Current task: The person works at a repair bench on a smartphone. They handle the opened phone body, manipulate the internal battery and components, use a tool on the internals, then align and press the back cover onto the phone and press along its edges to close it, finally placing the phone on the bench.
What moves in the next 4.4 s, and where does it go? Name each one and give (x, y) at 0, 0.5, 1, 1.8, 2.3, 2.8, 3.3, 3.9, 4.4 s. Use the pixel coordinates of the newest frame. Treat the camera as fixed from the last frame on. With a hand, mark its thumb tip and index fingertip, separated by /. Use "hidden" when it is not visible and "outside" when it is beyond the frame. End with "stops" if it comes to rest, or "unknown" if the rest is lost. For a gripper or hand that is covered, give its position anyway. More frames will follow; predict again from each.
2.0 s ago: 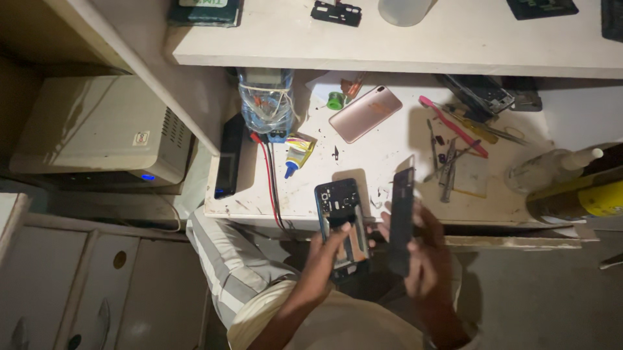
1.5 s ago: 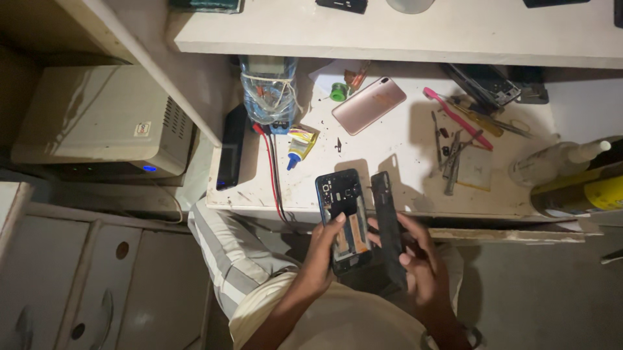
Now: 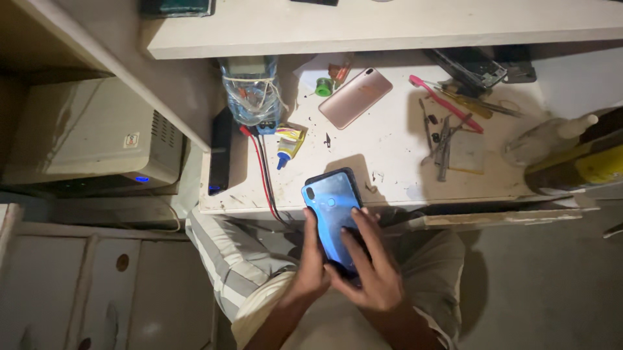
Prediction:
left hand: (305, 217)/(351, 213) (303, 215)/(353, 215) (299, 217)/(345, 215) (297, 216)/(345, 218) (298, 217)/(336, 209) (296, 218)/(337, 211) (294, 216)/(333, 211) (301, 219)/(343, 220) (300, 220)/(343, 227)
right hand: (331, 265)/(347, 232) (354, 251)/(372, 219) (350, 249)/(361, 236) (350, 247)/(359, 228) (342, 239)/(350, 206) (343, 237)/(350, 200) (340, 244)/(350, 199) (349, 240)/(355, 202) (352, 241)/(360, 207)

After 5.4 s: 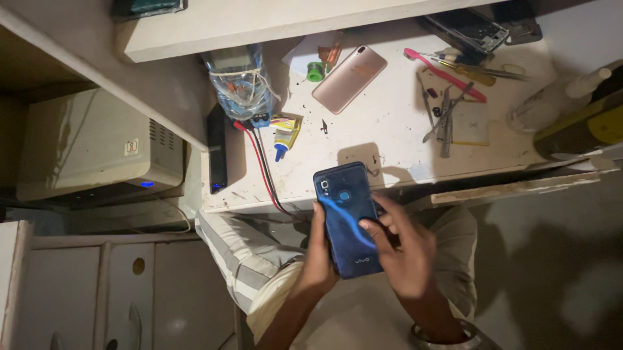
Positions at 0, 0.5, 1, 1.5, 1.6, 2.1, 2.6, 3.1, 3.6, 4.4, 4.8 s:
left hand: (314, 207)/(353, 206) (317, 209)/(355, 207) (322, 209)/(357, 208) (314, 208)/(346, 201) (315, 207)/(338, 192) (315, 204)/(312, 172) (319, 217)/(315, 174) (330, 216)/(311, 173) (312, 218)/(304, 171) (292, 217)/(325, 198) (297, 212)/(305, 171)
right hand: (364, 226)/(376, 195) (369, 224)/(379, 198) (365, 221)/(378, 198) (358, 240)/(363, 207) (356, 241)/(362, 207) (365, 236)/(364, 205) (347, 243)/(348, 210) (360, 235)/(364, 204) (367, 228)/(372, 203) (361, 230)/(366, 205) (363, 230)/(369, 204)

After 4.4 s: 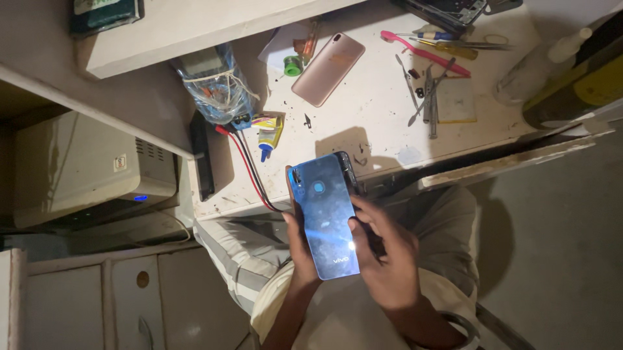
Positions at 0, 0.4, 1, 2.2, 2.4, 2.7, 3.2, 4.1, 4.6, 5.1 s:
left hand: (285, 216)/(317, 193) (284, 211)/(291, 169) (281, 211)/(289, 171) (279, 212)/(288, 172) (278, 212)/(288, 171) (278, 214)/(285, 171) (287, 208)/(290, 171) (300, 208)/(297, 176) (297, 209)/(293, 177) (295, 207)/(293, 174)
right hand: (351, 223)/(353, 197) (353, 223)/(357, 196) (353, 224)/(355, 197) (349, 225)/(354, 201) (349, 227)/(354, 201) (353, 222)/(358, 197) (353, 227)/(355, 201) (360, 221)/(349, 186) (361, 235)/(348, 184) (367, 240)/(347, 187)

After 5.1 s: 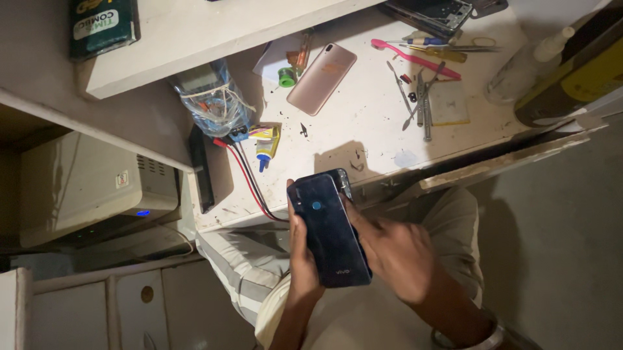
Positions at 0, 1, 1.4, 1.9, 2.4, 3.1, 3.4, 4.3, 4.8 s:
opened black phone body: (332, 226) (331, 226) (333, 226) (340, 228) (342, 227) (343, 230) (344, 229) (357, 217) (355, 217)
blue phone back cover: (329, 230) (328, 228) (330, 230) (336, 232) (338, 232) (341, 235) (342, 235) (334, 231) (337, 230)
left hand: (294, 215)/(291, 183) (292, 216)/(291, 182) (294, 215)/(293, 182) (301, 214)/(302, 181) (305, 213)/(304, 181) (308, 215)/(307, 179) (330, 213)/(307, 176) (348, 222)/(327, 175) (355, 222)/(328, 171)
right hand: (367, 244)/(344, 193) (379, 211)/(364, 182) (354, 201)/(350, 192) (358, 204)/(355, 203) (359, 205)/(361, 206) (368, 205)/(358, 203) (367, 206)/(360, 203) (389, 192)/(382, 194) (393, 191)/(380, 197)

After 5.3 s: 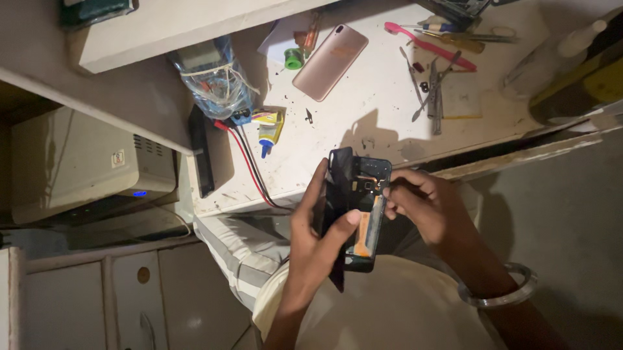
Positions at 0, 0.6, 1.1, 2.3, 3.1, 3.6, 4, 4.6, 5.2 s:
opened black phone body: (359, 214) (355, 215) (358, 218) (362, 219) (361, 220) (360, 222) (360, 224) (360, 229) (359, 231)
blue phone back cover: (337, 219) (335, 222) (338, 225) (341, 225) (340, 228) (343, 231) (348, 235) (347, 239) (340, 238)
left hand: (355, 213)/(330, 161) (355, 220)/(324, 160) (359, 222)/(327, 161) (363, 223)/(330, 165) (360, 225)/(328, 167) (364, 230)/(331, 169) (371, 239)/(332, 171) (369, 245)/(330, 174) (357, 241)/(326, 178)
right hand: (394, 189)/(384, 200) (382, 190)/(377, 199) (386, 191)/(380, 195) (384, 193)/(377, 194) (390, 192)/(380, 199) (387, 196)/(380, 195) (390, 194)/(383, 200) (390, 198)/(386, 206) (392, 206)/(390, 211)

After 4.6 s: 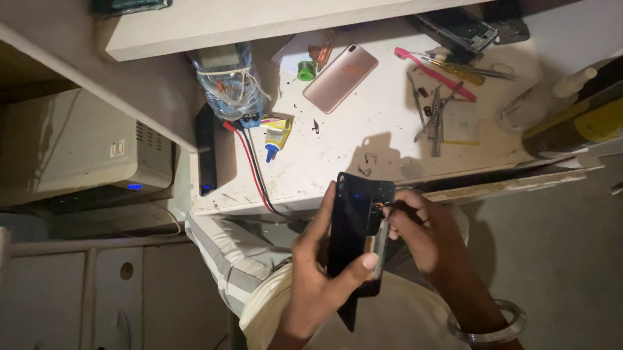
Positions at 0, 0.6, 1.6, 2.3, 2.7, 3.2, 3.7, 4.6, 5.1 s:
opened black phone body: (362, 238) (361, 240) (361, 245) (362, 251) (361, 250) (368, 246) stops
left hand: (371, 253)/(336, 183) (359, 248)/(331, 186) (366, 263)/(330, 187) (370, 271)/(329, 190) (357, 253)/(328, 187) (369, 257)/(332, 184) (370, 253)/(335, 183) (370, 257)/(337, 185) (367, 258)/(334, 186)
right hand: (390, 212)/(385, 219) (392, 220)/(388, 224) (396, 217)/(389, 227) (395, 229)/(396, 234) (396, 225)/(387, 230) (395, 218)/(387, 227) (397, 221)/(389, 229) (400, 225)/(394, 227) (402, 221)/(385, 217)

